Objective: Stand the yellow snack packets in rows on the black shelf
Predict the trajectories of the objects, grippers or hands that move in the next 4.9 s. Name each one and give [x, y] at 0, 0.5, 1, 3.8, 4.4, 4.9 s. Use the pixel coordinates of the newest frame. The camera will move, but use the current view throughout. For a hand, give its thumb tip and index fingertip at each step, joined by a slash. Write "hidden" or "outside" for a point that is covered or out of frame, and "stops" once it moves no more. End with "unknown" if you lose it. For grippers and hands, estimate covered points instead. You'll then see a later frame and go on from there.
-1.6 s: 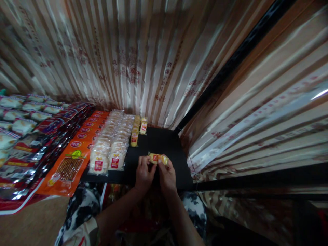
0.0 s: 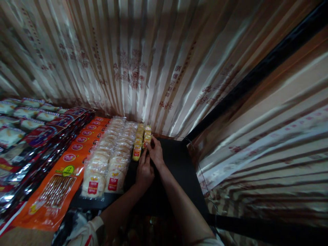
left hand: [149, 166]/[152, 153] [149, 165]/[150, 150] [149, 164]/[150, 151] outside outside outside
right hand: [147, 143]/[150, 136] [150, 138]/[150, 133] [150, 135]/[150, 131] outside outside/[126, 230] outside/[130, 237]

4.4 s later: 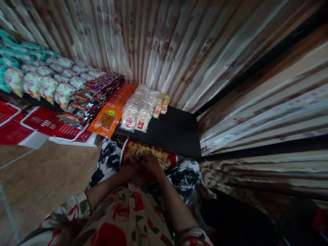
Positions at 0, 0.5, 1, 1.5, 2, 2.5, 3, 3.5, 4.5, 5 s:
yellow snack packet: hidden hidden [150, 147] [161, 138] [169, 120] [166, 111] stops
left hand: [136, 175]/[141, 171] [137, 177]/[140, 174] [148, 151]/[149, 151] [159, 139]/[160, 138] [167, 128]/[167, 123] [169, 120]/[167, 115] [168, 120]/[167, 115] [165, 133]/[168, 129] [134, 163]/[135, 162] [134, 165]/[136, 164]
right hand: [144, 162]/[145, 157] [148, 161]/[149, 158] [155, 152]/[152, 150] [162, 142]/[162, 139] [169, 123]/[170, 122] [167, 115]/[169, 112] [167, 115]/[168, 112] [168, 128]/[166, 124] [142, 167]/[137, 162] [143, 167]/[139, 164]

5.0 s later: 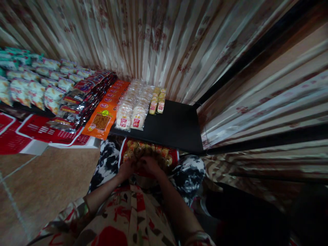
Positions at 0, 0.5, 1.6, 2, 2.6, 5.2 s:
yellow snack packet: hidden [144, 158] [171, 129] [175, 109] [169, 99] [169, 98]
left hand: [133, 164]/[136, 163] [138, 163]/[139, 157] [167, 131]/[167, 128] [177, 117]/[178, 112] [176, 103]/[171, 101] [132, 152]/[132, 151]
right hand: [143, 165]/[138, 163] [148, 156]/[146, 159] [172, 131]/[174, 126] [177, 111]/[180, 110] [172, 99]/[172, 98] [209, 163]/[207, 162]

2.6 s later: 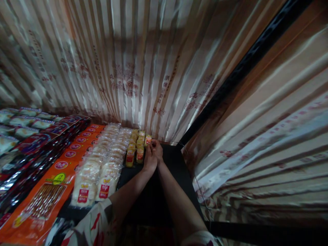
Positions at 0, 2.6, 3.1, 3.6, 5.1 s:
yellow snack packet: hidden hidden outside [136, 216] [148, 145]
left hand: [154, 149]/[150, 145] outside/[98, 239] [94, 243]/outside [129, 221]/[133, 230] [152, 155]/[150, 149]
right hand: [150, 144]/[151, 142] outside outside [140, 218]/[139, 220] [150, 146]/[151, 143]

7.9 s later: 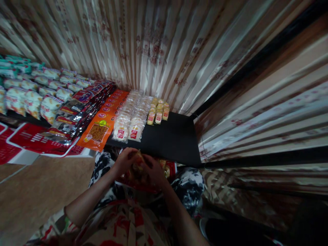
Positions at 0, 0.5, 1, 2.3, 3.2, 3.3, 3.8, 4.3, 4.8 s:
yellow snack packet: [138, 159] [153, 148] [168, 132] [167, 116] stops
left hand: [137, 156]/[138, 153] [149, 145]/[151, 141] [166, 132]/[167, 125] [167, 125]/[167, 120] [141, 164]/[145, 162] [136, 161]/[139, 156] unknown
right hand: [142, 163]/[141, 155] [153, 154]/[154, 147] [167, 136]/[168, 133] [167, 121]/[168, 117] [147, 160]/[143, 162] [142, 164]/[141, 160] unknown

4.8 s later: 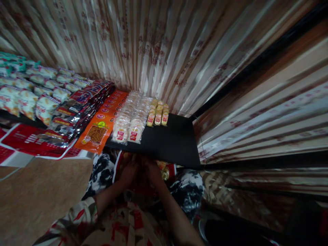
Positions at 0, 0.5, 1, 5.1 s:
yellow snack packet: hidden [143, 165] [148, 155] [170, 111]
left hand: [137, 169]/[140, 167] [138, 175]/[142, 174] [147, 157]/[150, 158] [129, 158]/[130, 153]
right hand: [148, 167]/[143, 167] [151, 168]/[148, 168] [157, 167]/[154, 169] [137, 161]/[133, 155]

